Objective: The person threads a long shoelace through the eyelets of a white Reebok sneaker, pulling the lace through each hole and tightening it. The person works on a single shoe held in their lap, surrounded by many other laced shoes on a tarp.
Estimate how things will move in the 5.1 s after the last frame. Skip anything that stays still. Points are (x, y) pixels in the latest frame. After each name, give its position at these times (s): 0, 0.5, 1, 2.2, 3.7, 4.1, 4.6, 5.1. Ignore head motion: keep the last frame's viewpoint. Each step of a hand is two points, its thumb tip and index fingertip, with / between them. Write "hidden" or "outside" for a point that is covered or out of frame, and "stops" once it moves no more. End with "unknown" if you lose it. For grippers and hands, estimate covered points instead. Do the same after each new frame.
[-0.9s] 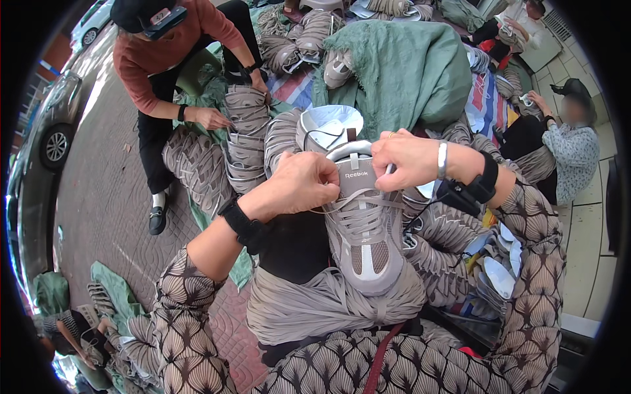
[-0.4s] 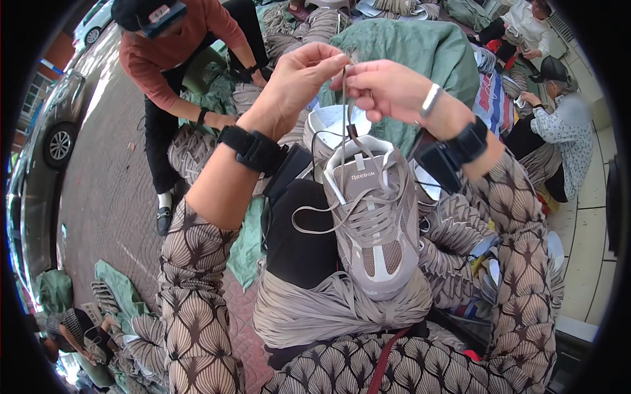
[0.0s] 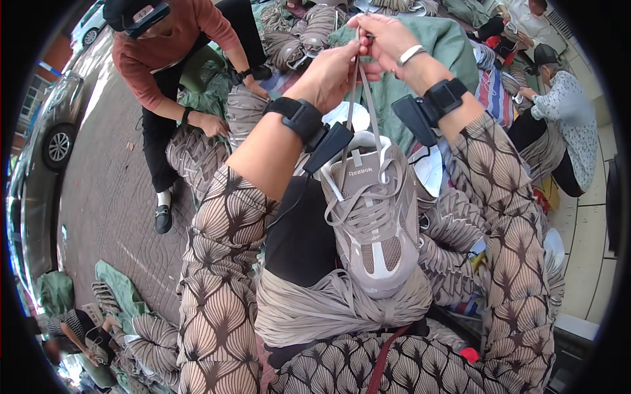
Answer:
flat grey shoelace: (365, 200) (357, 200) (364, 204) (368, 207) (360, 202) (358, 200) (355, 206) (349, 205)
left hand: (355, 41)/(372, 54) (213, 121)/(226, 116) (254, 155)/(270, 157) (366, 175)/(368, 169) (196, 151)/(208, 152) (179, 177)/(188, 169) (183, 173)/(191, 163) (182, 168)/(191, 157)
right hand: (360, 20)/(350, 28) (466, 43)/(451, 34) (434, 153)/(409, 140) (398, 177)/(388, 157) (394, 191)/(391, 182) (388, 185)/(385, 177) (390, 239)/(384, 230) (364, 211)/(357, 198)

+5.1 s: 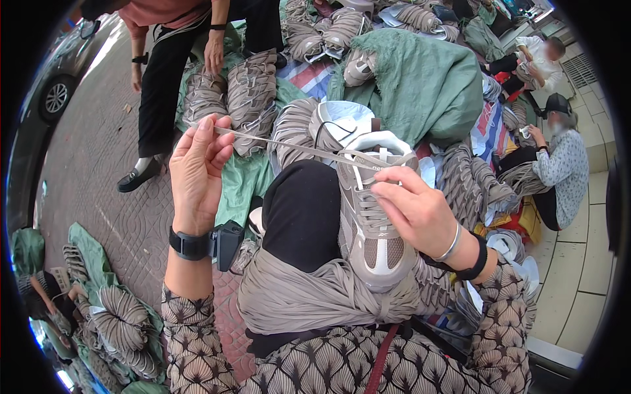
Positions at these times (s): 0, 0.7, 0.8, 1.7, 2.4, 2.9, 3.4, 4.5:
flat grey shoelace: (373, 192) (374, 193) (375, 193) (360, 204) (370, 204) (374, 196) (381, 199) (376, 206)
left hand: (203, 123)/(214, 115) (204, 131)/(221, 124) (203, 131)/(218, 121) (310, 175)/(306, 178) (349, 182)/(343, 176) (364, 161)/(355, 167) (326, 185)/(361, 174) (337, 233)/(346, 216)
right hand: (382, 202)/(380, 187) (379, 232)/(374, 228) (385, 237)/(380, 232) (374, 222)/(368, 212) (381, 211)/(379, 206) (379, 179)/(375, 184) (430, 170)/(419, 160) (445, 205)/(442, 191)

